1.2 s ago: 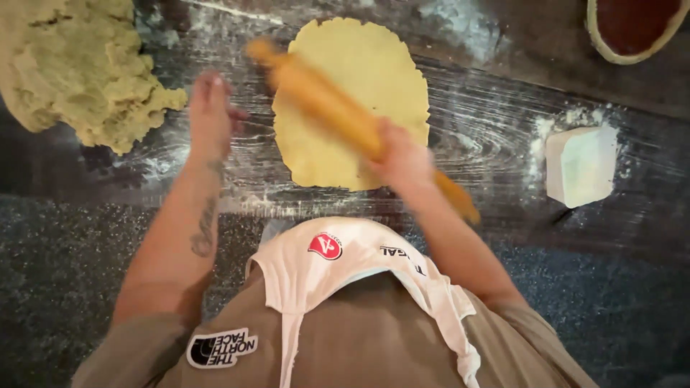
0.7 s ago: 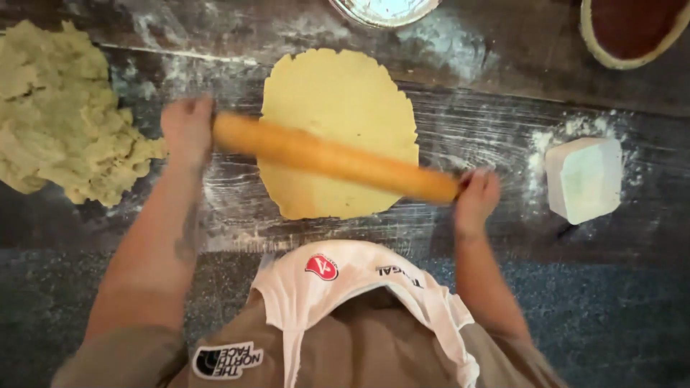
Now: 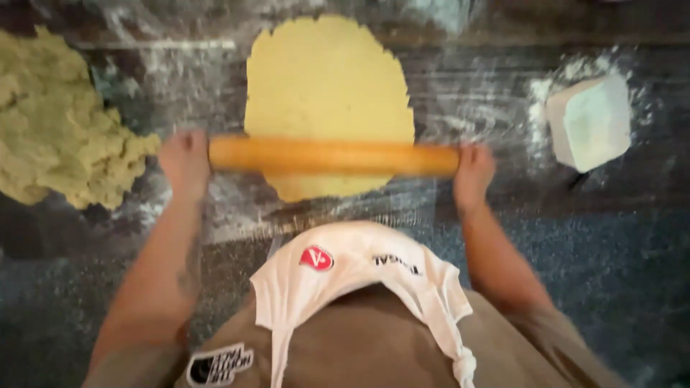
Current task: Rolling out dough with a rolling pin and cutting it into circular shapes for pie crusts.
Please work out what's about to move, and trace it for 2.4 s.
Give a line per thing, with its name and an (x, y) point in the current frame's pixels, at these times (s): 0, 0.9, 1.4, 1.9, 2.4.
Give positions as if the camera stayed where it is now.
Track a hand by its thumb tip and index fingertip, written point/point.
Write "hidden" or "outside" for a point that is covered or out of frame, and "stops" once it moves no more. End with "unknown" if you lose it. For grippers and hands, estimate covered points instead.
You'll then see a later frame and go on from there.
wooden rolling pin: (334, 157) (387, 154) (496, 137) (489, 132) (327, 132)
flat round sheet of yellow dough: (329, 107) (329, 107) (324, 123) (279, 153) (323, 137)
left hand: (199, 132)/(200, 146) (279, 74)/(276, 66) (273, 85)/(271, 78) (241, 189)/(240, 182) (257, 188)/(260, 182)
right hand: (467, 142)/(465, 158) (396, 191)/(411, 146) (475, 152)/(511, 132) (469, 153)/(503, 127) (343, 147)/(329, 115)

